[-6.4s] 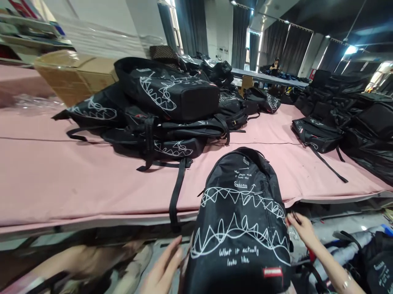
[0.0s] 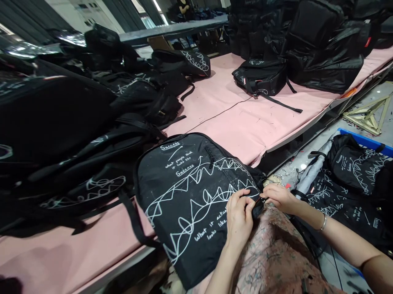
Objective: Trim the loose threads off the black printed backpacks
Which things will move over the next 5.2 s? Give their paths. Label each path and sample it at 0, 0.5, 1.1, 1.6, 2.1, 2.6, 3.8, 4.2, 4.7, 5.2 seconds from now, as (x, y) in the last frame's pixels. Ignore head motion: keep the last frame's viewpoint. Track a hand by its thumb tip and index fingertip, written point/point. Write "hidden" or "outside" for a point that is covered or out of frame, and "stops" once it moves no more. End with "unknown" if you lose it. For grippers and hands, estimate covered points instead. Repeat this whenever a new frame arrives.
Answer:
black backpack with white print: (196, 203) (195, 202) (194, 204) (193, 204) (190, 206) (189, 207) (186, 208) (187, 208) (195, 203) (190, 205)
red-handled thread snips: (268, 197) (271, 199) (267, 203) (257, 208) (266, 238) (252, 247) (250, 243) (272, 214) (271, 195) (269, 191)
left hand: (249, 202)/(254, 206) (227, 214)/(226, 207) (235, 218)/(239, 222) (233, 219)/(238, 225) (228, 221)/(236, 226) (227, 222)/(235, 226) (225, 224)/(232, 228) (236, 229)/(238, 217) (268, 251)/(275, 239) (251, 231)/(254, 222)
right hand: (265, 201)/(259, 199) (271, 199)/(263, 196) (264, 203)/(258, 202) (258, 208)/(251, 211) (258, 233)/(259, 232) (248, 241)/(249, 241) (246, 237)/(248, 238) (267, 207)/(266, 202) (266, 200)/(264, 198) (264, 196)/(263, 197)

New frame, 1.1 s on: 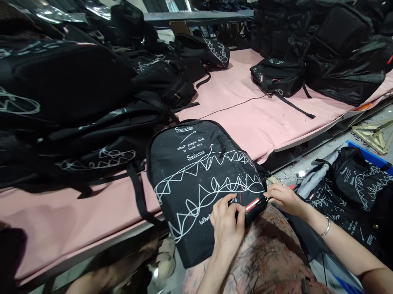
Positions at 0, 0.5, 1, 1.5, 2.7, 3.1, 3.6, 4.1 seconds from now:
red-handled thread snips: (273, 199) (263, 202) (269, 232) (255, 238) (253, 234) (277, 210) (278, 192) (276, 188)
left hand: (241, 208)/(244, 212) (239, 209)/(242, 215) (234, 209)/(241, 215) (233, 210)/(241, 215) (232, 211)/(238, 217) (243, 217)/(245, 207) (270, 245)/(277, 234) (256, 222)/(259, 215)
right hand: (269, 199)/(263, 197) (263, 202)/(256, 204) (262, 226)/(262, 226) (253, 231)/(252, 232) (251, 227)/(251, 229) (273, 203)/(272, 198) (272, 196)/(269, 194) (270, 193)/(268, 193)

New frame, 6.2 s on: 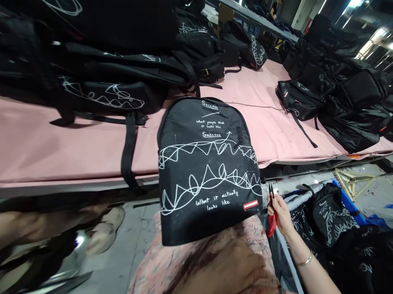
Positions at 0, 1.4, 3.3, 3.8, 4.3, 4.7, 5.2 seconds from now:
black backpack with white print: (210, 170) (193, 155) (213, 159) (221, 171) stops
red-handled thread snips: (271, 207) (242, 201) hidden (224, 220) (218, 217) (212, 214) (203, 221)
left hand: (263, 265)/(258, 268) (227, 198)/(228, 201) unknown
right hand: (272, 199)/(268, 197) (234, 193)/(236, 191) (241, 190)/(235, 174) (229, 221)/(213, 223) unknown

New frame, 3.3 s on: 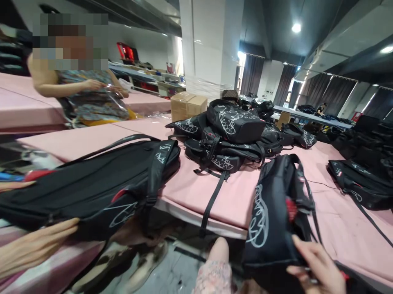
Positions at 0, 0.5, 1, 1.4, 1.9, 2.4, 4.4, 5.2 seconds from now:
black backpack with white print: (279, 220) (278, 237) (282, 237) (279, 234) (281, 236) (282, 237) (284, 248) (281, 243)
red-handled thread snips: hidden outside outside (271, 283) (264, 286) (264, 283) (264, 274) (269, 275)
right hand: (302, 266)/(298, 243) outside unknown

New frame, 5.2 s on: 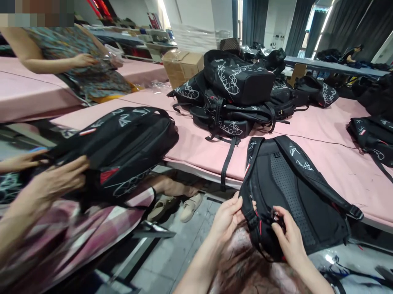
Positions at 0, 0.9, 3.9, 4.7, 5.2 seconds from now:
red-handled thread snips: (278, 218) (268, 220) (298, 222) (304, 238) (303, 235)
right hand: (275, 223)/(274, 210) (272, 221)/(265, 214) (294, 226)/(290, 216) (296, 233)/(291, 226) (293, 224)/(289, 223)

